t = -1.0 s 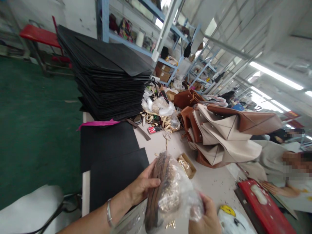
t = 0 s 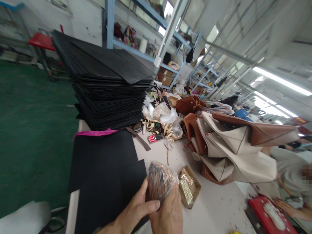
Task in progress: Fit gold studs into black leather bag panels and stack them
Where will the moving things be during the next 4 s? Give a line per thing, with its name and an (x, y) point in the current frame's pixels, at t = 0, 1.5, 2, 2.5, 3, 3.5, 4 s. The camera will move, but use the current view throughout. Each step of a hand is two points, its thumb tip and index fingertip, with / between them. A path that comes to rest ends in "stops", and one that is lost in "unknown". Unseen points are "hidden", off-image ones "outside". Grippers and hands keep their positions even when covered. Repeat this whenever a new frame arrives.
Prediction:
clear plastic bag of gold hardware: (162, 181) hidden hidden (178, 127) stops

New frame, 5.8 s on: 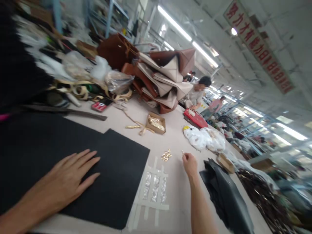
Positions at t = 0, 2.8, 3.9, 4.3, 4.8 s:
left hand: (91, 175)/(101, 159) outside/(103, 225) outside outside outside
right hand: (182, 152)/(183, 153) outside outside outside outside

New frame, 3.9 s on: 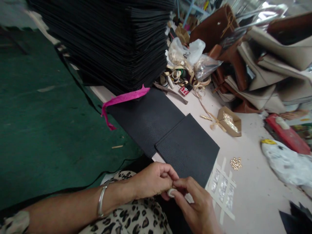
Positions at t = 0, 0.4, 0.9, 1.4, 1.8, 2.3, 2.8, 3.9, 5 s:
black leather panel: (188, 150) (188, 150) (188, 150) (188, 150) (188, 150) (188, 150) (188, 150) (179, 165) (174, 172)
small gold stud post: hidden (175, 186) (173, 184) (170, 186) (172, 183) hidden hidden hidden (171, 173)
left hand: (176, 189)/(179, 184) (175, 191)/(178, 184) (172, 188)/(174, 181) (172, 188)/(173, 182) (176, 181)/(175, 178) (166, 188)/(161, 193) (169, 186)/(167, 186) (166, 180)/(165, 174) (162, 178)/(161, 184)
right hand: (174, 192)/(174, 193) (172, 194)/(174, 199) (173, 192)/(172, 190) (170, 193)/(172, 195) (176, 189)/(173, 188) (189, 164)/(189, 161) (188, 159)/(187, 159) (192, 161)/(190, 158) (172, 176)/(171, 175)

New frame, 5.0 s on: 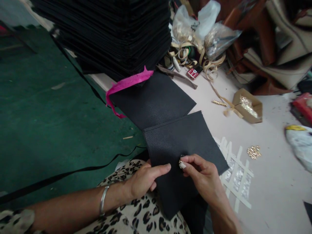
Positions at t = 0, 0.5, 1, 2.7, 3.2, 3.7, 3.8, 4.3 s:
black leather panel: (183, 159) (198, 151) (213, 143) (201, 150) (204, 150) stops
small gold stud post: (180, 161) hidden hidden hidden hidden (201, 154) (201, 153) hidden
small gold stud cap: hidden hidden hidden hidden (257, 159) (235, 155) (229, 154) (202, 154)
right hand: (181, 163)/(180, 163) (183, 161)/(188, 163) (225, 156)/(224, 147) (256, 156)/(259, 160) (259, 160)/(259, 160) unknown

